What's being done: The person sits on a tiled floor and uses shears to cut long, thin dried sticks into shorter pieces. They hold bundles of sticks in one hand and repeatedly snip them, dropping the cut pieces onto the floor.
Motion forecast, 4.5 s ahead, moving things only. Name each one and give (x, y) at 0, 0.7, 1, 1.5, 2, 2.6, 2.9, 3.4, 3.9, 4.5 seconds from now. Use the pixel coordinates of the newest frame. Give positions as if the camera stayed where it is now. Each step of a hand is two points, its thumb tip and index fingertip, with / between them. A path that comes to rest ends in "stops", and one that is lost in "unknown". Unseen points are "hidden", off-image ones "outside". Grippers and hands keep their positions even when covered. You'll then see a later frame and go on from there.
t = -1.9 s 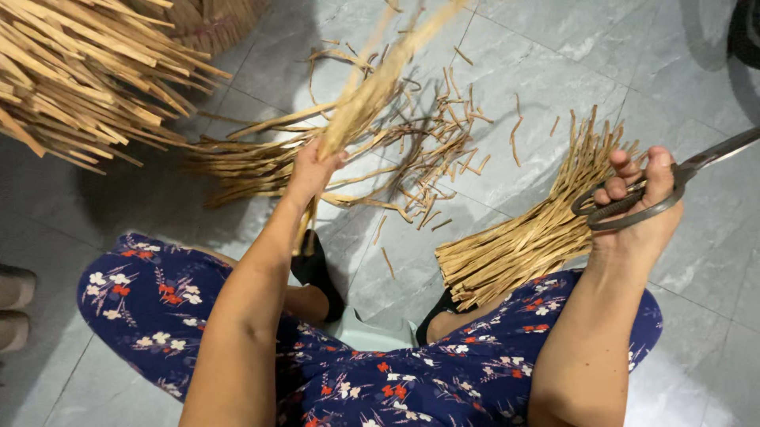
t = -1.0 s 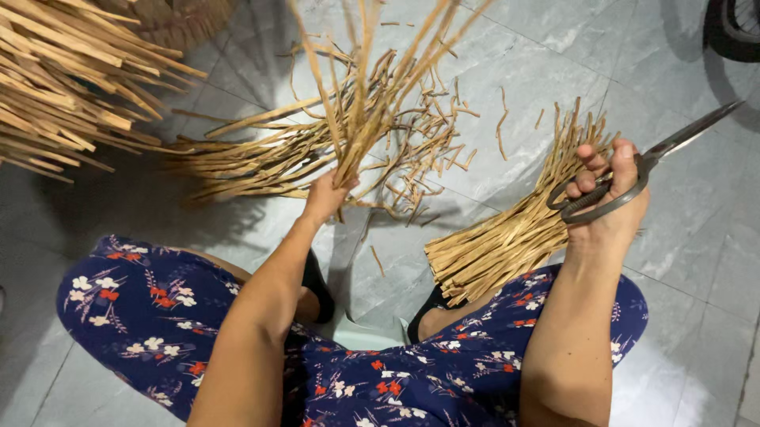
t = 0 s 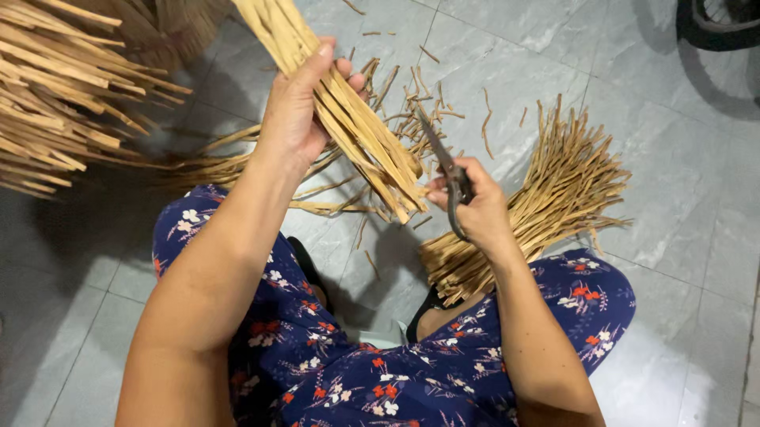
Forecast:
large metal shears: (451, 173) (680, 237) (684, 248) (474, 177) (475, 186) (489, 190) (492, 178) (417, 188) (375, 258) (366, 263)
bundle of dried sticks: (323, 89) (241, 68) (294, 87) (400, 137) (381, 118) (377, 104) (376, 106) (391, 107) (337, 127) (321, 107)
single long dried stick: (386, 166) (533, 175) (654, 165) (431, 154) hidden hidden hidden hidden hidden hidden
left hand: (324, 53)/(332, 49) (208, 12)/(225, 29) (294, 51)/(301, 62) (415, 116)/(425, 125) (380, 83)/(383, 72) (388, 76)/(382, 62) (389, 84)/(385, 76) (415, 108)/(413, 116) (344, 58)/(346, 60) (321, 48)/(339, 62)
right hand: (431, 196)/(443, 171) (647, 244)/(668, 239) (670, 227)/(691, 221) (443, 196)/(455, 179) (446, 188)/(456, 177) (483, 177)/(473, 172) (465, 174)/(474, 171) (392, 211)/(418, 171) (360, 276)/(370, 254) (352, 293)/(367, 259)

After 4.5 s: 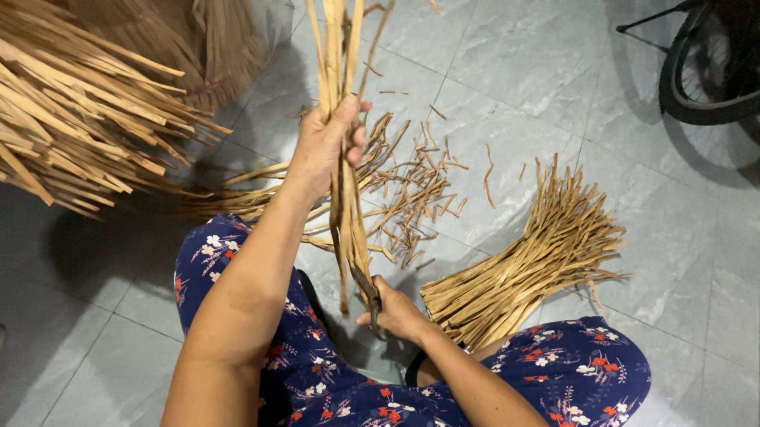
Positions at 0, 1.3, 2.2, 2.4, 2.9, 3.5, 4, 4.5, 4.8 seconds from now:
large metal shears: (370, 294) (473, 239) (541, 221) (555, 220) (574, 216) (542, 230) (493, 232) (489, 233) (497, 232)
bundle of dried sticks: (342, 148) (400, 175) (384, 186) (374, 190) (371, 193) (364, 193) (378, 205) (376, 210) (372, 209)
left hand: (350, 101)/(363, 113) (398, 204)/(389, 220) (365, 220)/(354, 232) (359, 228)/(351, 238) (351, 229)/(342, 240) (354, 223)/(352, 225) (357, 227)/(363, 209) (349, 230)/(368, 204) (346, 229)/(363, 202)
right hand: (356, 323)/(372, 290) (447, 256)/(464, 231) (517, 229)/(526, 206) (535, 224)/(539, 205) (552, 221)/(551, 210) (508, 235)/(520, 219) (466, 247)/(478, 221) (462, 249)/(476, 228) (469, 249)/(483, 229)

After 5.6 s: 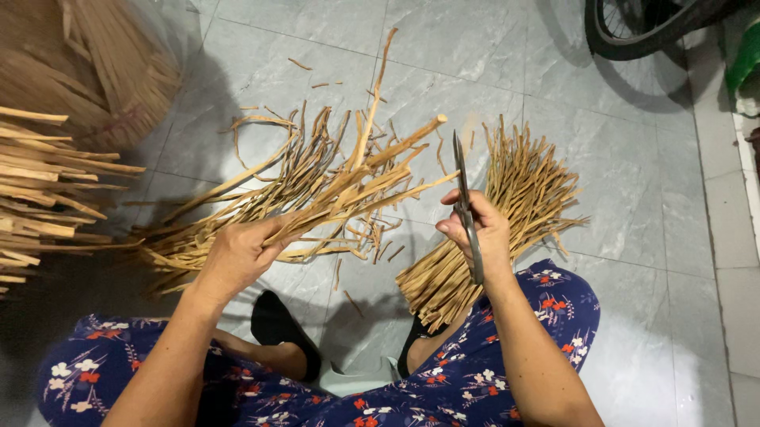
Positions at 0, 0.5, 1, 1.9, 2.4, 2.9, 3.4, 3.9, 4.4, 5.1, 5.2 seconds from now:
large metal shears: (464, 202) (450, 213) (447, 214) (454, 214) (453, 214) (499, 182) (469, 197) (468, 196) (428, 213) (433, 203) (436, 197)
bundle of dried sticks: (315, 211) (315, 218) (318, 221) (317, 237) (313, 234) (258, 208) (239, 203) (239, 205) (251, 210) (283, 215) (281, 217)
left hand: (291, 238)/(299, 212) (295, 238)/(306, 210) (298, 238)/(312, 210) (286, 241)/(322, 218) (282, 238)/(316, 211) (258, 234)/(266, 225) (249, 235)/(264, 216) (248, 237)/(263, 219) (261, 243)/(279, 230) (287, 235)/(307, 240) (287, 233)/(309, 237)
right hand: (437, 227)/(447, 202) (419, 238)/(441, 196) (416, 242)/(435, 208) (435, 238)/(438, 207) (433, 240)/(436, 213) (490, 186)/(476, 179) (455, 214)/(448, 194) (446, 213)/(450, 198) (422, 228)/(412, 209) (422, 217)/(420, 208) (425, 214)/(421, 207)

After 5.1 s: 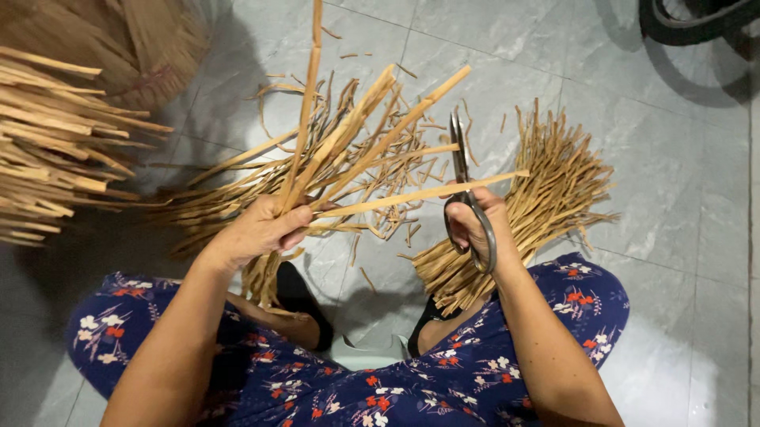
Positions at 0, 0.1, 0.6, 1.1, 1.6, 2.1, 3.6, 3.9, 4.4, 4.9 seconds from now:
large metal shears: (463, 190) (467, 184) (433, 242) (416, 210) (414, 207) (418, 204) (536, 193) (672, 207) (736, 229) (695, 203)
bundle of dried sticks: (309, 190) (307, 192) (304, 161) (314, 154) (351, 172) (339, 161) (511, 182) (607, 196) (519, 216) (505, 211)
left hand: (312, 210)/(331, 217) (312, 208)/(333, 214) (315, 178)/(327, 160) (336, 173)/(343, 153) (360, 187)/(356, 195) (347, 179)/(353, 179) (487, 268)/(475, 192) (516, 255)/(521, 213) (487, 267)/(476, 239) (486, 285)/(482, 243)
right hand: (450, 203)/(448, 193) (453, 201)/(449, 193) (419, 265)/(419, 253) (401, 237)/(411, 205) (395, 225)/(411, 194) (402, 226)/(414, 200) (497, 179)/(522, 158) (649, 179)/(672, 168) (750, 234)/(724, 219) (708, 212)/(679, 206)

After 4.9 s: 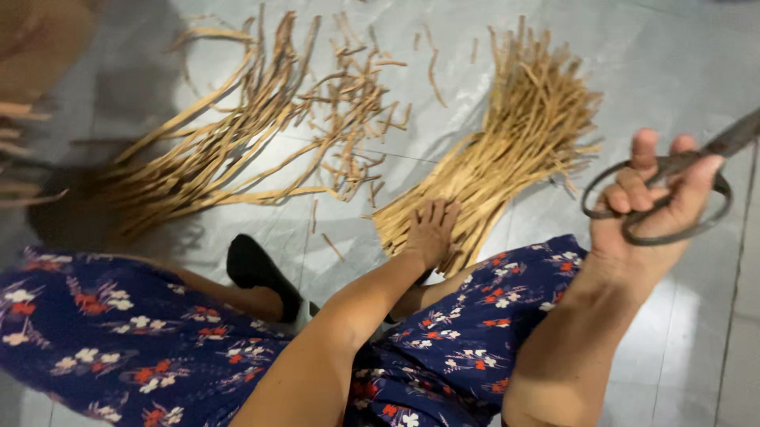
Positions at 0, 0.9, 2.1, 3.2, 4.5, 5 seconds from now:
large metal shears: (701, 160) (577, 94) (569, 96) (561, 100) (541, 110) (518, 120)
bundle of dried sticks: hidden (235, 157) (273, 146) (238, 127) (175, 136) (162, 158)
left hand: (461, 249)/(456, 204) (218, 200)/(205, 180) (280, 181)/(276, 179) (240, 161)/(224, 156) (198, 152)/(199, 152) (193, 196)/(201, 192)
right hand: (716, 172)/(681, 164) (590, 101)/(565, 104) (571, 103)/(552, 102) (559, 104)/(541, 95) (535, 111)/(522, 104) (501, 121)/(497, 112)

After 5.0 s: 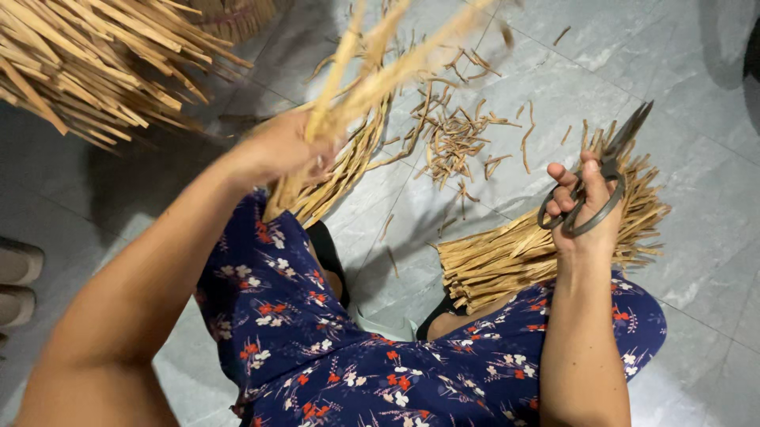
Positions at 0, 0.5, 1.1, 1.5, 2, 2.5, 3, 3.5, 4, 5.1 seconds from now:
large metal shears: (606, 166) (543, 169) (542, 178) (506, 186) (462, 199) (423, 242) (397, 273) (461, 236) (495, 201) (564, 195)
bundle of dried sticks: (332, 116) (439, 138) (488, 144) (474, 128) (451, 119) (400, 119) (374, 114) (359, 70) (421, 131) (410, 164)
left hand: (343, 150)/(343, 151) (443, 176)/(446, 181) (487, 177)/(491, 178) (481, 151)/(487, 155) (461, 147)/(469, 145) (413, 58)/(413, 65) (389, 23)/(407, 39) (379, 50)/(388, 64) (426, 152)/(436, 154) (390, 190)/(409, 185)
right hand: (593, 163)/(587, 157) (519, 175)/(528, 164) (498, 182)/(533, 165) (471, 194)/(492, 175) (430, 207)/(456, 184) (401, 251)/(415, 231) (388, 296)/(395, 270) (439, 251)/(454, 216) (462, 224)/(482, 189) (539, 204)/(541, 183)

